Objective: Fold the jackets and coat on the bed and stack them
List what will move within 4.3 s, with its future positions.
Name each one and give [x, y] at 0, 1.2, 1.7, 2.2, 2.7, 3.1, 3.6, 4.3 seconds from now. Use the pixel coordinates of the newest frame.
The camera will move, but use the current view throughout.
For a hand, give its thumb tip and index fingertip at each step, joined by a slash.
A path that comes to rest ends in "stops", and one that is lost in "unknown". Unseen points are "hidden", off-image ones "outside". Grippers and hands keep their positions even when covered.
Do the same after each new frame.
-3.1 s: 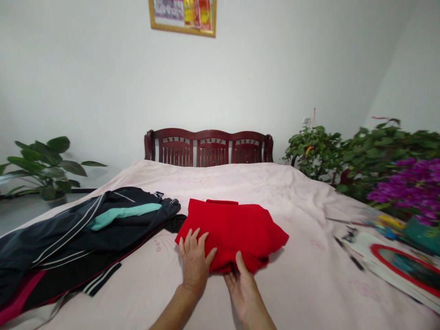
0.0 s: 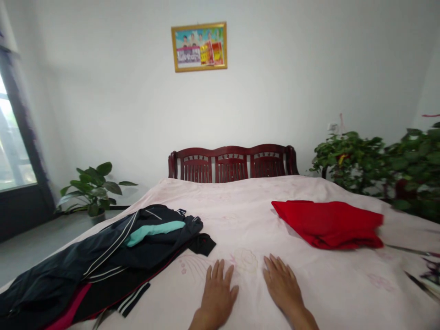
navy jacket with mint panels: [117, 247] [109, 261] [222, 248] [245, 259] [265, 268] [263, 267] [253, 276] [255, 281]
magenta and black jacket: [82, 301] [82, 301] [82, 301] [82, 301] [109, 252] [119, 238] [132, 237] [132, 237]
left hand: [236, 286]/[232, 266] [99, 244]/[100, 242] [238, 261]/[241, 262] [198, 266]/[203, 262] [172, 234]/[174, 230] [160, 227]/[161, 222] [178, 254]/[178, 244] [246, 281]/[246, 280]
right hand: [267, 270]/[265, 258] [269, 269]/[267, 260] [272, 256]/[261, 250] unknown

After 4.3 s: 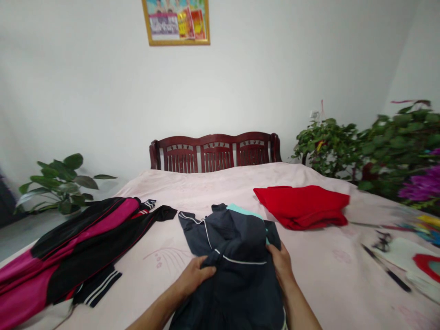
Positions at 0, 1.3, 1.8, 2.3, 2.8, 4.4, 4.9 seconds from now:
navy jacket with mint panels: [232, 266] [258, 248] [236, 241] [197, 236] [197, 238] [211, 241] [212, 252]
left hand: [218, 270]/[220, 268] [207, 231]/[203, 221] [182, 230]/[180, 232] [155, 232]/[154, 232] [153, 241]/[155, 232] [166, 231]/[158, 232] [165, 230]/[163, 222]
right hand: [266, 242]/[267, 235] [281, 205]/[267, 196] [284, 199]/[273, 189] [243, 202]/[242, 195] [247, 249]/[239, 249] [223, 277]/[207, 256] [229, 308]/[222, 301]

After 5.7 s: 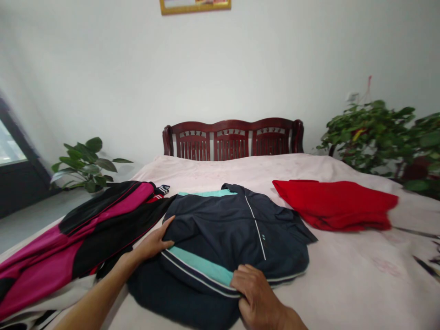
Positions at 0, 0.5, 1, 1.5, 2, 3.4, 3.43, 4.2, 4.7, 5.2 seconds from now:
navy jacket with mint panels: [223, 247] [217, 249] [218, 246] [221, 239] [223, 249] [223, 236] stops
left hand: [172, 238]/[172, 214] [158, 237]/[161, 227] [144, 275]/[153, 275] [173, 241]/[169, 224] [154, 252]/[159, 234] [193, 221]/[191, 211] stops
right hand: [246, 307]/[239, 298] [247, 308]/[240, 300] [248, 298]/[232, 278] [270, 245]/[269, 243] [286, 253]/[285, 263] [246, 188]/[245, 186] [243, 186]/[242, 184] [263, 183]/[263, 179] [255, 203]/[248, 194] [280, 200]/[281, 198]

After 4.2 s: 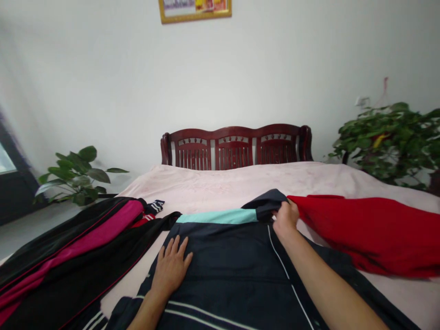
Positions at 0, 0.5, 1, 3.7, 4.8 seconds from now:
navy jacket with mint panels: [230, 273] [232, 278] [229, 276] [240, 289] [230, 284]
left hand: [189, 253]/[187, 238] [189, 253]/[187, 238] [189, 252]/[186, 238] [218, 264]/[221, 248] [184, 226]/[181, 216]
right hand: [278, 201]/[277, 196] [270, 229]/[259, 216] [306, 228]/[307, 225] [283, 242]/[272, 227] [275, 215]/[272, 215]

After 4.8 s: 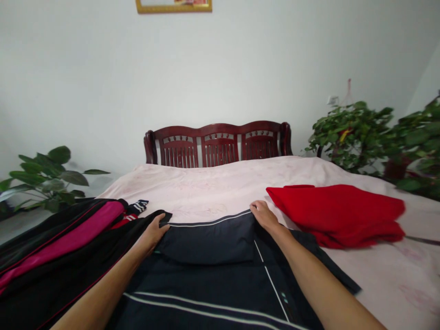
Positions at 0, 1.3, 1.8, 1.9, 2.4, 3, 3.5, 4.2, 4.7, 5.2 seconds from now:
navy jacket with mint panels: [213, 273] [221, 287] [221, 287] [221, 287] [213, 287] [212, 287] [211, 287] [212, 286] [216, 289] [219, 301]
left hand: [167, 224]/[164, 213] [179, 243]/[180, 229] [141, 307]/[147, 282] [124, 315]/[125, 286] [104, 326]/[96, 306] outside/[98, 313] [91, 329]/[99, 312] [92, 328]/[100, 312] [101, 327]/[98, 304] outside/[77, 302]
right hand: [253, 206]/[251, 206] [250, 231]/[250, 218] outside/[269, 294] outside/[273, 307] outside outside outside outside outside outside

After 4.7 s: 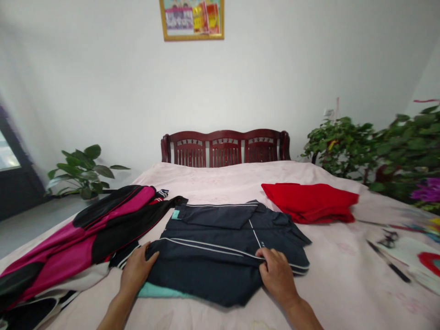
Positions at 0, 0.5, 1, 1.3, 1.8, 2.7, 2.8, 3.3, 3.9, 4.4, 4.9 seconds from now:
navy jacket with mint panels: [220, 247] [223, 249] [226, 247] [227, 235] [230, 236] [229, 235] [228, 234] [225, 234] [221, 234] [224, 236] [227, 234]
left hand: [156, 250]/[150, 243] [154, 248]/[149, 230] [146, 278]/[154, 261] [160, 242]/[167, 229] [164, 246]/[168, 221] [168, 233]/[164, 230] [167, 233]/[164, 229] [166, 210]/[160, 207] [159, 214]/[159, 208] [164, 227]/[161, 214] [164, 234]/[162, 228]
right hand: [268, 264]/[257, 257] [250, 271]/[248, 274] [257, 275]/[253, 279] [248, 237]/[245, 228] [246, 234]/[245, 232] [257, 240]/[257, 236] [264, 244]/[261, 238] [292, 256]/[280, 248] [280, 243]/[276, 240] [277, 235]/[272, 234] [247, 244]/[241, 239]

